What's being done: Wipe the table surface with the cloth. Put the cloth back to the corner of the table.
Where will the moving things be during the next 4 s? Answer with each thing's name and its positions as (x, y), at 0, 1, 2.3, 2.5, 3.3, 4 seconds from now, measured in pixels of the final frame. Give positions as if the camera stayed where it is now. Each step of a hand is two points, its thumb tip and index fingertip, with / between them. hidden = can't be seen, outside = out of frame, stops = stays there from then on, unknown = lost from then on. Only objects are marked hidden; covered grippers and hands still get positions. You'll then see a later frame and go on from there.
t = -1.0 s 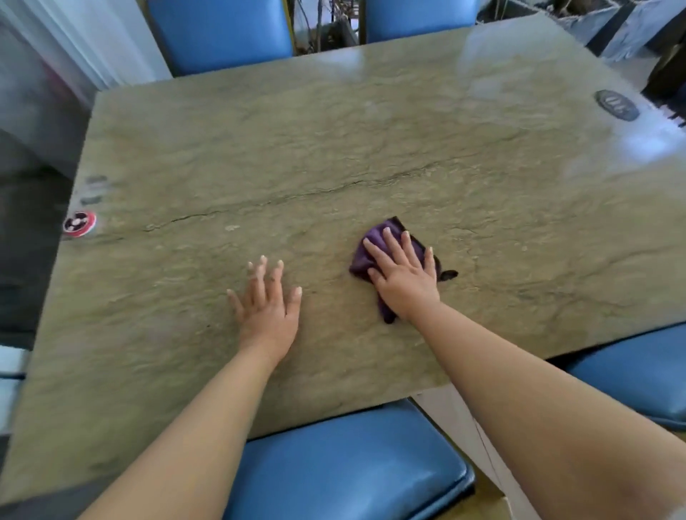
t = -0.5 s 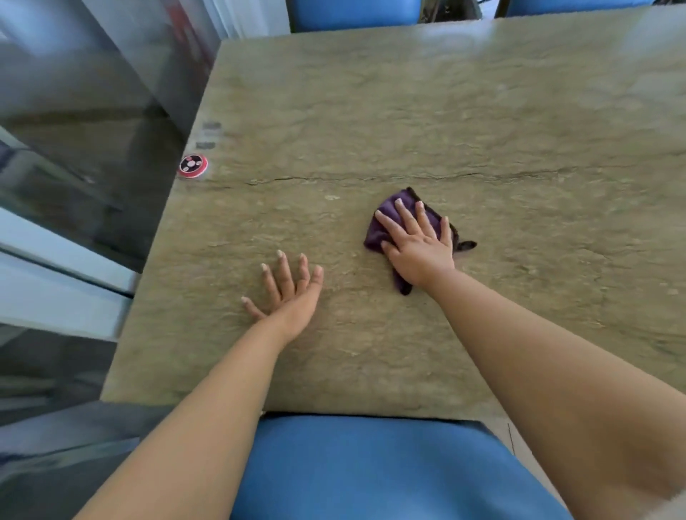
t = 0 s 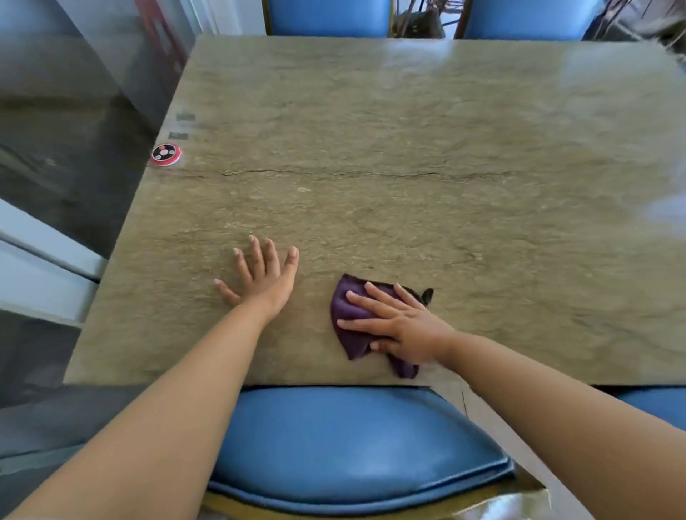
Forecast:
purple cloth: (373, 319) (504, 325) (551, 331) (527, 328) (600, 372) outside
left hand: (297, 250)/(269, 241) (449, 287)/(428, 256) (499, 288)/(489, 261) (490, 275)/(475, 257) (511, 301)/(508, 274) outside
right hand: (366, 342)/(339, 318) (477, 330)/(482, 292) (553, 338)/(520, 312) (528, 339)/(498, 309) (620, 378)/(624, 354) outside

